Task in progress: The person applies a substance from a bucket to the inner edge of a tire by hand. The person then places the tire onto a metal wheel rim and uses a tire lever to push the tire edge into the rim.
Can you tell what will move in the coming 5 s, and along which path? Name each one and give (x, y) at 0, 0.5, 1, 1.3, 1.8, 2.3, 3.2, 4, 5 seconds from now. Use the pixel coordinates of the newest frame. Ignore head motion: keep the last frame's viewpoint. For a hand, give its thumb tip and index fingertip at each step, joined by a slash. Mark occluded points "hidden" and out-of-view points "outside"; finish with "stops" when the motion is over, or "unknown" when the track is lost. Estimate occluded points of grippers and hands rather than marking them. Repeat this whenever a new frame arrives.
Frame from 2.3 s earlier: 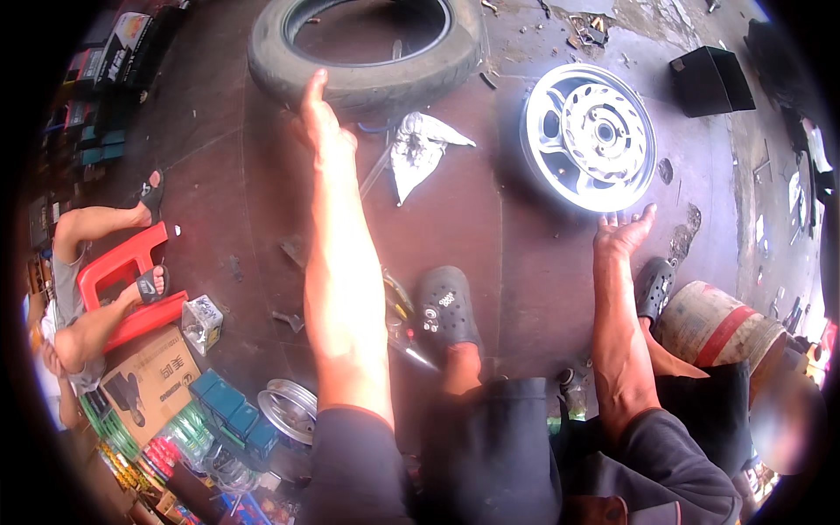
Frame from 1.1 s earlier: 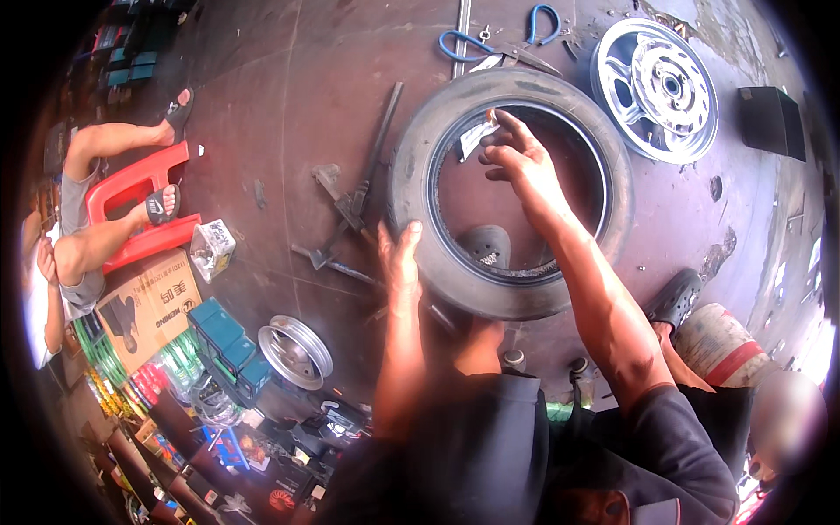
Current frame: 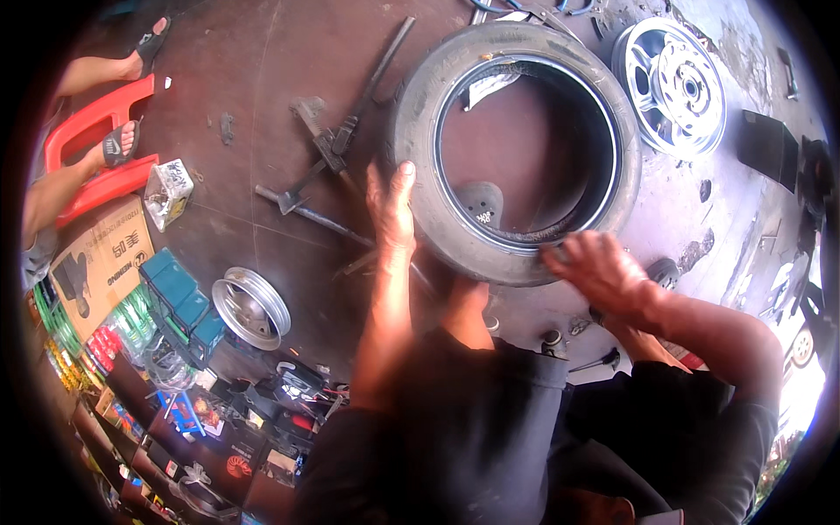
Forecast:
right hand: (587, 261)/(556, 240) (529, 90)/(483, 58) (607, 133)/(596, 89) (571, 295)/(571, 234) (621, 175)/(613, 123) (595, 196)/(622, 160) (470, 95)/(502, 49) (480, 250)/(478, 201) (453, 213)/(464, 214)

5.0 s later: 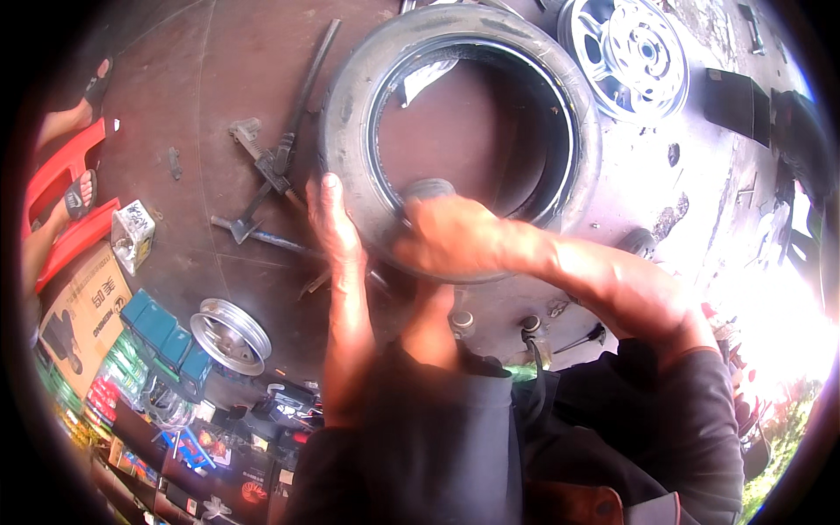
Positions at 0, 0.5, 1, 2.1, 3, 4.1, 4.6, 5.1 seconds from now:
right hand: (398, 220)/(411, 219) (409, 45)/(390, 53) (564, 150)/(531, 127) (443, 27)/(428, 36) (581, 69)/(531, 61) (417, 81)/(457, 40) (378, 131)/(392, 81) (552, 137)/(546, 88)

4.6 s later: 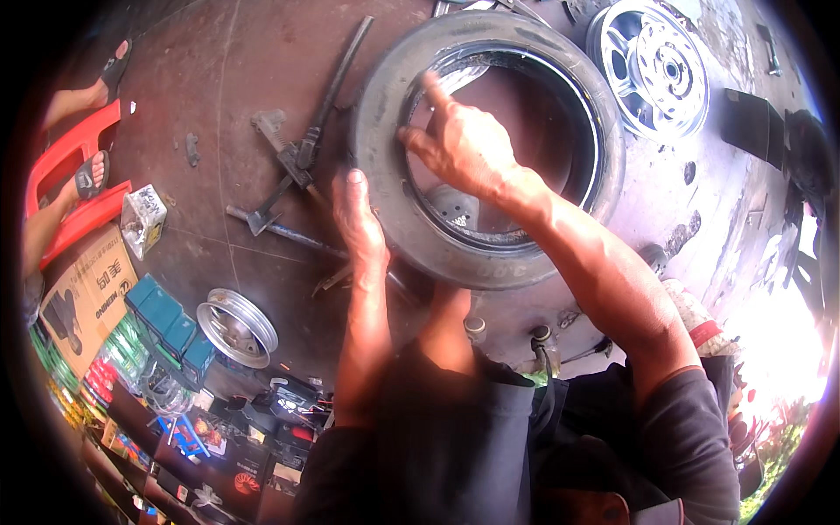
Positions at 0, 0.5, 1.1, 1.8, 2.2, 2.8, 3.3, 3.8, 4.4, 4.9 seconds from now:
black rubber tire: (488, 150) (486, 149) (488, 158) (486, 158) (487, 157) (513, 133) (651, 241) (670, 268) (649, 251) (647, 262)
left hand: (351, 168)/(359, 158) (347, 167)/(355, 156) (347, 169)/(351, 157) (346, 169)/(350, 155) (353, 184)/(345, 166) (392, 140)/(348, 68) (601, 335)/(721, 200) (641, 341)/(767, 243) (598, 328)/(738, 195) (593, 296)/(722, 184)
right hand: (410, 133)/(425, 84) (577, 150)/(575, 101) (574, 272)/(574, 213) (546, 282)/(546, 225) (545, 290)/(542, 240) (729, 441)/(738, 429) (652, 346)/(651, 346) (659, 368)/(653, 362) (669, 393)/(667, 371) (687, 411)/(693, 393)

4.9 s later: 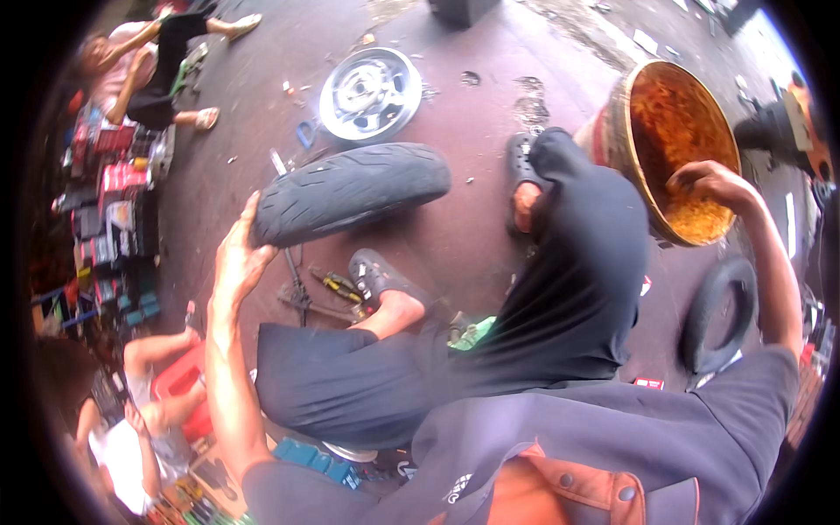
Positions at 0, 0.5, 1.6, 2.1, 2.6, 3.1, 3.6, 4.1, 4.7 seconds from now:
black rubber tire: (352, 193) (347, 244) (355, 227) (344, 228) (335, 233) (339, 229) (346, 231) (353, 230) (346, 230)
left hand: (267, 242)/(258, 187) (276, 237)/(248, 244) (299, 261)/(302, 258) stops
right hand: (714, 181)/(694, 161) outside (319, 212)/(311, 199) (319, 243)/(302, 225) (427, 184)/(406, 197) (324, 190)/(306, 197) (412, 196)/(390, 174) (391, 289)/(370, 264) (321, 231)/(303, 221)

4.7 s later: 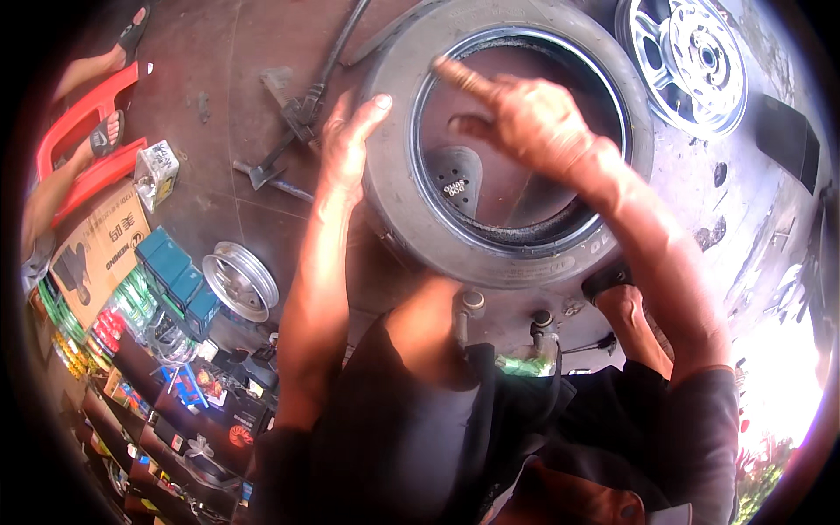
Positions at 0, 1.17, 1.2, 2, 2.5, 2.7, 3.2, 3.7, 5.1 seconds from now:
left hand: (384, 94)/(380, 81) (379, 91)/(378, 83) (378, 91)/(378, 83) (370, 89)/(380, 85) (370, 91)/(379, 86) (367, 90)/(378, 86) (372, 93)/(379, 86) (369, 91)/(381, 86) (376, 93)/(380, 87)
right hand: (477, 104)/(462, 48) (400, 186)/(435, 137) (396, 156)/(434, 123) (635, 163)/(619, 117) (617, 216)/(607, 169) (621, 119)/(598, 80) (634, 103)/(589, 87) (572, 15)/(538, 36) (420, 256)/(426, 212)

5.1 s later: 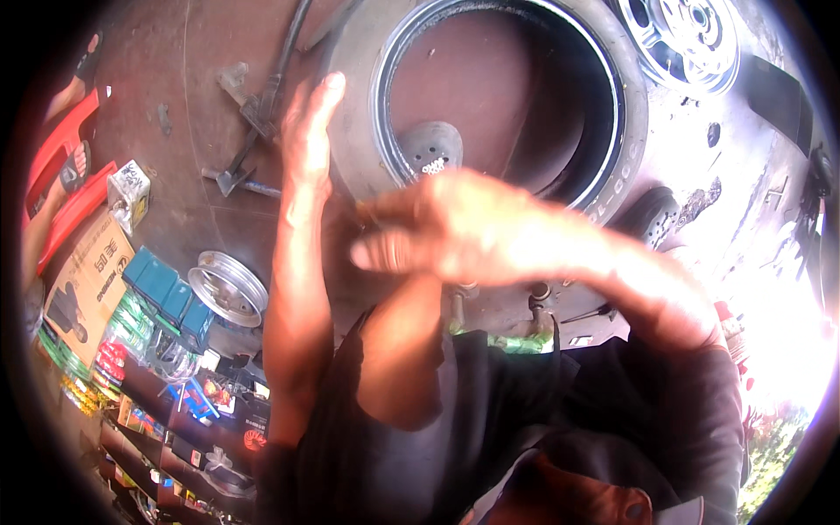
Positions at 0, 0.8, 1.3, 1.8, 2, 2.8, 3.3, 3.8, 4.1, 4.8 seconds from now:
black rubber tire: (486, 112) (483, 121) (485, 118) (483, 105) (490, 100) (635, 258) (672, 393) (649, 395) (629, 399) (650, 330)
left hand: (334, 75)/(341, 68) (336, 73)/(342, 66) (335, 76)/(342, 69) (335, 83)/(343, 75) (307, 91)/(327, 82) (540, 375)/(532, 148) (630, 432)/(668, 383) (623, 387)/(709, 416) (592, 389)/(678, 403) (613, 370)/(667, 370)
right hand: (401, 252)/(405, 199) (480, 276)/(458, 217) (402, 250)/(403, 165) (435, 261)/(436, 185) (352, 168)/(397, 86) (712, 196)/(623, 141) (754, 388)/(718, 329) (677, 410)/(687, 346) (671, 411)/(695, 360) (665, 325)/(678, 266)

